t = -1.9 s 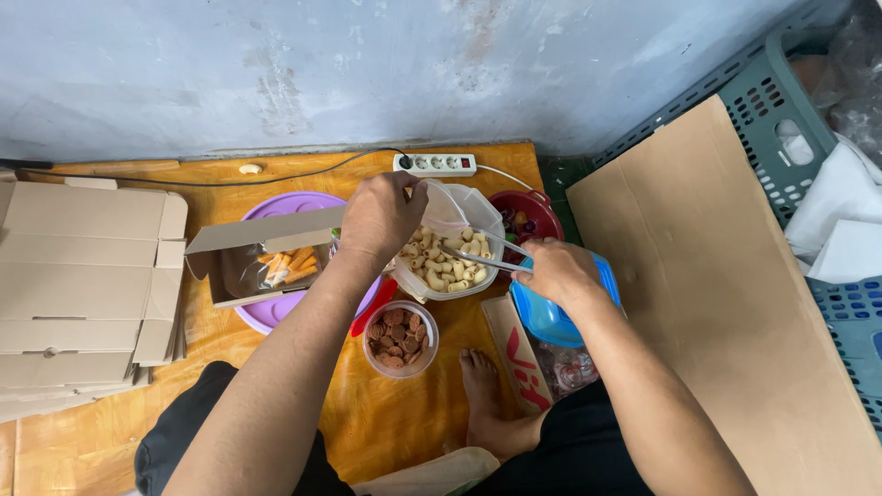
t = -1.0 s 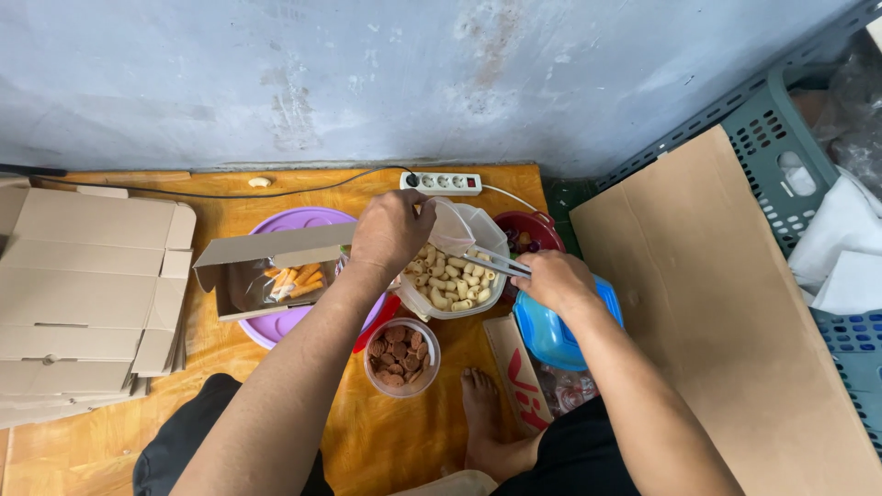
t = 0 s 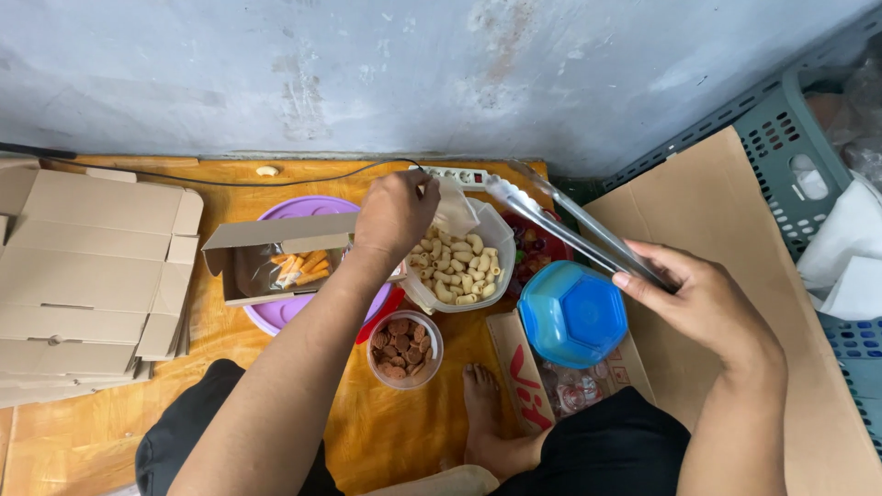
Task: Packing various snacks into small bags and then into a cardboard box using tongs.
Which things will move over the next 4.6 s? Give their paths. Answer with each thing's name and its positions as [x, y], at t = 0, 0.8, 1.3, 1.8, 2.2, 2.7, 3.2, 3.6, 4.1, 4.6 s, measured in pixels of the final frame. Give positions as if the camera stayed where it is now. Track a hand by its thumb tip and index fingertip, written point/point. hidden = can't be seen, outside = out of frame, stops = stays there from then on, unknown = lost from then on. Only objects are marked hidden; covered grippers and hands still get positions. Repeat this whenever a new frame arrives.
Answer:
metal tongs: [582, 234] [501, 260] [499, 259] [530, 252] [587, 243] [557, 247] [562, 253] [533, 263] [485, 272] [488, 271]
small clear zip bag: [452, 209] [454, 211] [453, 213] [453, 214] [456, 219] [461, 226] [460, 223] [460, 206] [455, 209] [455, 212]
left hand: [432, 184]/[432, 190] [437, 189]/[436, 186] [436, 188]/[434, 187] [436, 189]/[433, 188] [438, 193]/[433, 203] [450, 189]/[442, 212] [446, 191]/[443, 210] [442, 179]/[441, 179] [438, 184]/[438, 182] [438, 186]/[437, 184]
right hand: [617, 281]/[620, 243] [526, 279]/[524, 259] [523, 273]/[527, 258] [558, 278]/[561, 257] [641, 296]/[635, 266] [608, 300]/[601, 259] [613, 302]/[609, 259] [567, 293]/[568, 265] [504, 293]/[516, 272] [510, 286]/[519, 274]

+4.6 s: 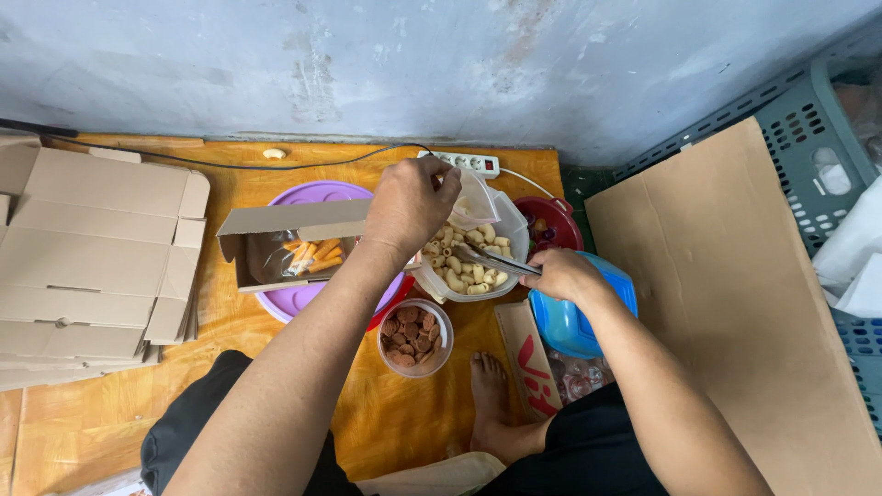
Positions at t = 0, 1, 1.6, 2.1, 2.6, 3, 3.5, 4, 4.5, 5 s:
metal tongs: [499, 262] [591, 236] [597, 228] [516, 254] [492, 255] [496, 252] [550, 228] [573, 251] [604, 225] [516, 245]
right hand: [521, 278]/[530, 266] [649, 293]/[641, 260] [639, 282]/[640, 246] [536, 275]/[546, 260] [507, 271]/[521, 261] [523, 270]/[532, 261] [597, 266]/[598, 251] [626, 304]/[617, 266] [642, 277]/[649, 246] [539, 272]/[551, 251]

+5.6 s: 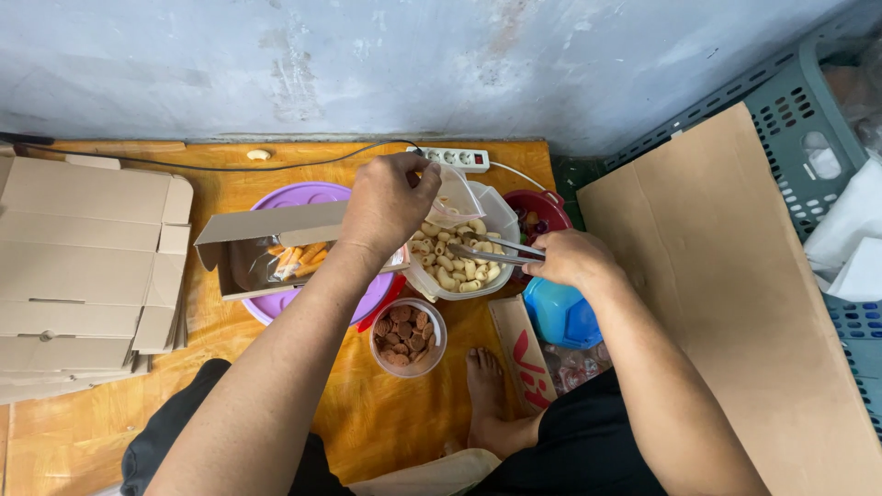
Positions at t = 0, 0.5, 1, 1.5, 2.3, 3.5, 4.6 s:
metal tongs: [499, 251] [499, 253] [548, 226] [565, 241] [540, 223] [534, 234] [624, 163]
small clear zip bag: [452, 200] [458, 206] [453, 202] [459, 212] [436, 192] [476, 209] [478, 225]
left hand: [435, 171]/[433, 169] [441, 177]/[439, 175] [437, 176]/[434, 181] [442, 180]/[440, 188] [410, 155]/[416, 156] [459, 178]/[464, 174] [471, 186]/[481, 191]
right hand: [523, 270]/[529, 252] [519, 269]/[525, 256] [601, 264]/[601, 244] [624, 292]/[615, 249] [553, 256]/[567, 225] [555, 256]/[558, 243] [627, 271]/[629, 219]

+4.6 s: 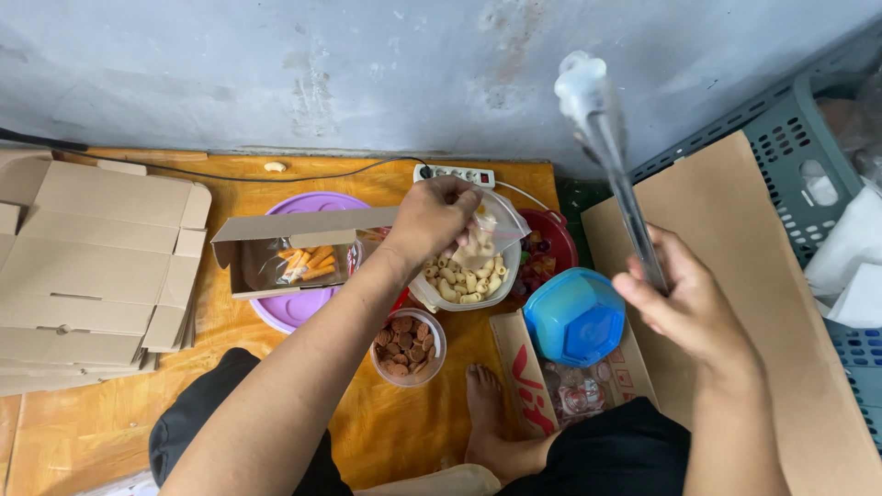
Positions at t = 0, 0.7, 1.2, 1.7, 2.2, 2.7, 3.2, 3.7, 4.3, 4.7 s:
metal tongs: [617, 179] [631, 111] [612, 113] [611, 106] [588, 102] [609, 94] [592, 112] [571, 118] [546, 121] [529, 120]
small clear zip bag: [480, 234] [501, 216] [501, 214] [505, 215] [479, 246] [471, 251] [325, 293] [311, 279] [280, 277] [280, 261]
left hand: [474, 197]/[483, 203] [519, 257]/[482, 207] [511, 252]/[492, 238] [505, 247]/[498, 237] [463, 195]/[471, 208] [446, 187]/[456, 204] [317, 255]/[318, 251] [287, 268]/[293, 265] [328, 318]/[307, 285] [357, 324]/[310, 271]
right hand: [620, 281]/[623, 233] [551, 214]/[561, 198] [545, 209]/[553, 195] [542, 208]/[554, 193] [528, 216]/[541, 196] [527, 202]/[541, 184] [532, 208]/[543, 195] [523, 219]/[535, 206] [511, 227]/[520, 213] [502, 230]/[509, 214]

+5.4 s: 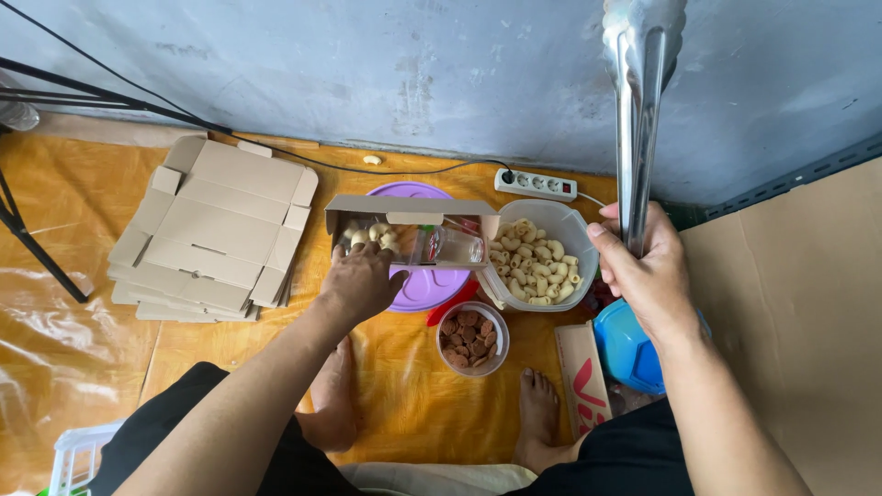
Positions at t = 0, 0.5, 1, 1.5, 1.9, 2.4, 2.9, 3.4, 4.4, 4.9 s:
metal tongs: [638, 124] [768, 187] [757, 315] [727, 364] [759, 354] [770, 235] [616, 206] [591, 210] outside outside
blue hexagonal lid: [648, 344] [648, 344] [648, 344] [652, 340] [671, 338] [675, 267] [554, 255] [542, 254] [536, 245] [536, 245]
left hand: [408, 276]/[388, 261] [408, 286]/[393, 262] [410, 291]/[409, 260] [401, 300]/[399, 260] [413, 332]/[420, 281] [418, 330]/[419, 283] [417, 321]/[415, 280] [428, 319]/[427, 279] unknown
right hand: [595, 226]/[604, 214] [724, 249]/[738, 256] [718, 359]/[748, 368] [673, 379]/[688, 388] [703, 378]/[715, 392] [733, 290]/[752, 297] [610, 257]/[631, 263] [579, 254]/[606, 265] outside outside

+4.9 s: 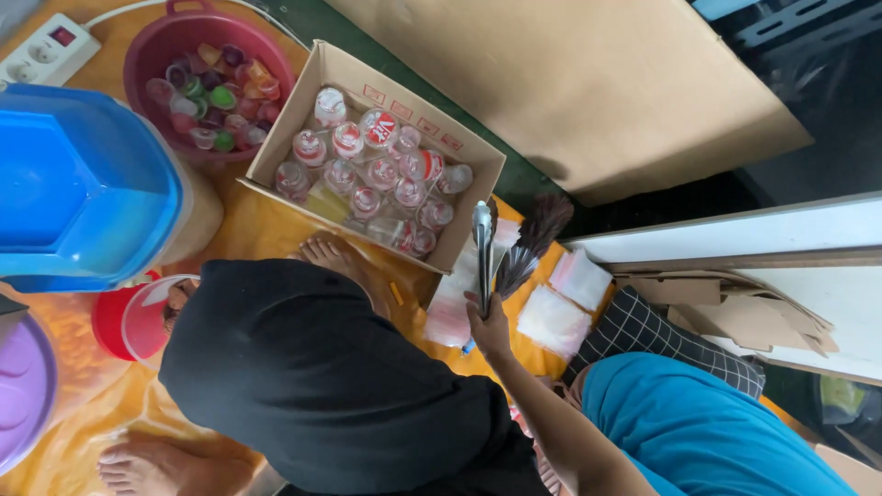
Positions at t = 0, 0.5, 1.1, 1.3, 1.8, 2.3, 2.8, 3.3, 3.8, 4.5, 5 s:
metal tongs: [484, 265] [478, 271] [477, 269] [478, 267] [512, 253] [630, 31] outside outside outside outside outside
small clear zip bag: hidden hidden hidden hidden [473, 278] [494, 139] outside outside outside outside outside
left hand: [233, 450]/[95, 454] [222, 443]/[102, 445] [238, 447]/[98, 449] [211, 439]/[98, 451] unknown
right hand: [469, 303]/[477, 297] [458, 312]/[468, 307] [457, 313]/[468, 308] [459, 313]/[469, 308] [480, 294]/[489, 295] [522, 143]/[541, 135] outside outside outside outside outside

